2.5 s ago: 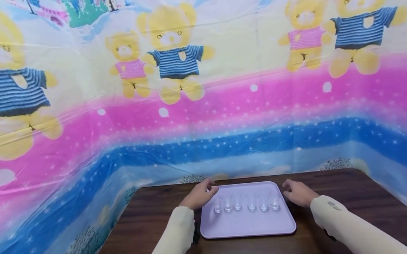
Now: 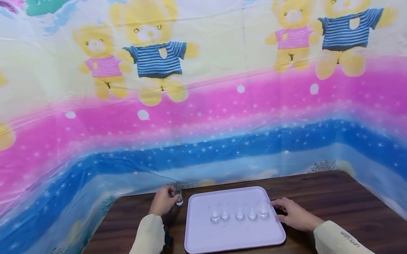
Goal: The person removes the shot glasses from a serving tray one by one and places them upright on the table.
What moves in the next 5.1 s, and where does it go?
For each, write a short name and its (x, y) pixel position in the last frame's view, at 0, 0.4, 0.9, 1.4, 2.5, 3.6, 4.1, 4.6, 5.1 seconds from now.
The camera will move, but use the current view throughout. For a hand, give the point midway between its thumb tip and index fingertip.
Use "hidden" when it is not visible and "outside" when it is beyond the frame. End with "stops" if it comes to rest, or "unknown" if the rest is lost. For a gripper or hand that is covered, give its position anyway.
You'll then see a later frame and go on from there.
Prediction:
clear shot glass: (215, 214) (215, 214) (215, 214) (215, 214) (213, 211) (173, 208) (176, 206) stops
left hand: (175, 190) (175, 188) (190, 188) (208, 203) (208, 201) (170, 199) (173, 198) (174, 194) (199, 194)

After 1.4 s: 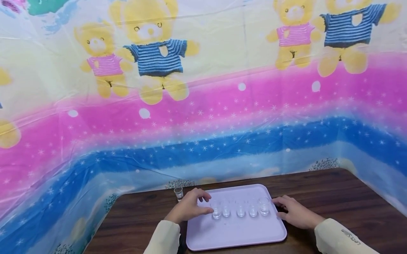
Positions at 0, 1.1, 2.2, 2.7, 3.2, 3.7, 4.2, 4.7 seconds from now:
clear shot glass: (216, 211) (214, 209) (175, 205) (178, 204) stops
left hand: (209, 201) (209, 199) (172, 197) (174, 195) (176, 192) (200, 192) (218, 198) (221, 201)

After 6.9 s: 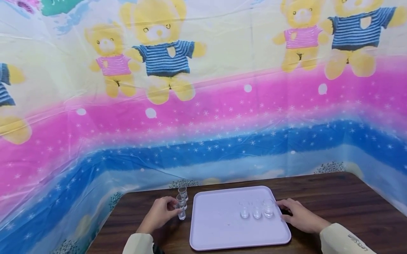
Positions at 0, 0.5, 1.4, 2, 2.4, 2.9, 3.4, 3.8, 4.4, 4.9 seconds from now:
clear shot glass: (245, 210) (245, 210) (245, 210) (245, 210) (245, 211) (240, 210) (224, 209) (209, 212) (187, 217) (177, 222)
left hand: (178, 203) (178, 199) (223, 199) (237, 200) (240, 202) (236, 200) (221, 200) (206, 203) (183, 208) (174, 213)

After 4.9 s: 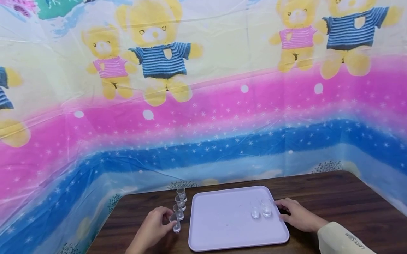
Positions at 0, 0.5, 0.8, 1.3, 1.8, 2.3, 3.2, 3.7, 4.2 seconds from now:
clear shot glass: (255, 211) (255, 211) (255, 211) (255, 211) (255, 211) (255, 211) (255, 210) (250, 208) (229, 206)
left hand: (173, 215) (174, 214) (176, 208) (197, 204) (219, 203) (239, 198) (250, 202) (246, 199) (225, 198)

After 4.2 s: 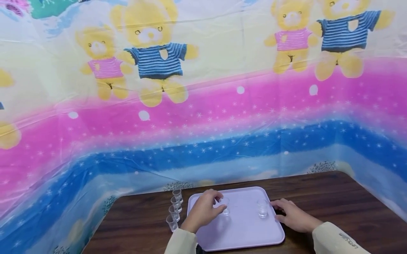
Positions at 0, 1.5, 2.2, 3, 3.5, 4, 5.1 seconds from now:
clear shot glass: (225, 207) (172, 230) (170, 235) stops
left hand: (221, 199) (171, 223) (168, 226) (190, 211) (201, 209) (221, 205) (255, 201)

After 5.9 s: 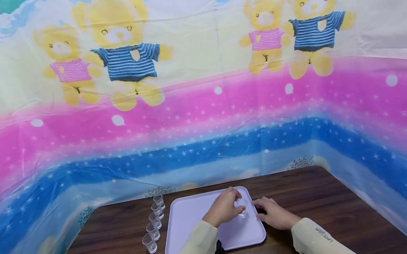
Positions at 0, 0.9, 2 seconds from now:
clear shot glass: (242, 209) (202, 218) (151, 251)
left hand: (237, 201) (200, 211) (152, 242)

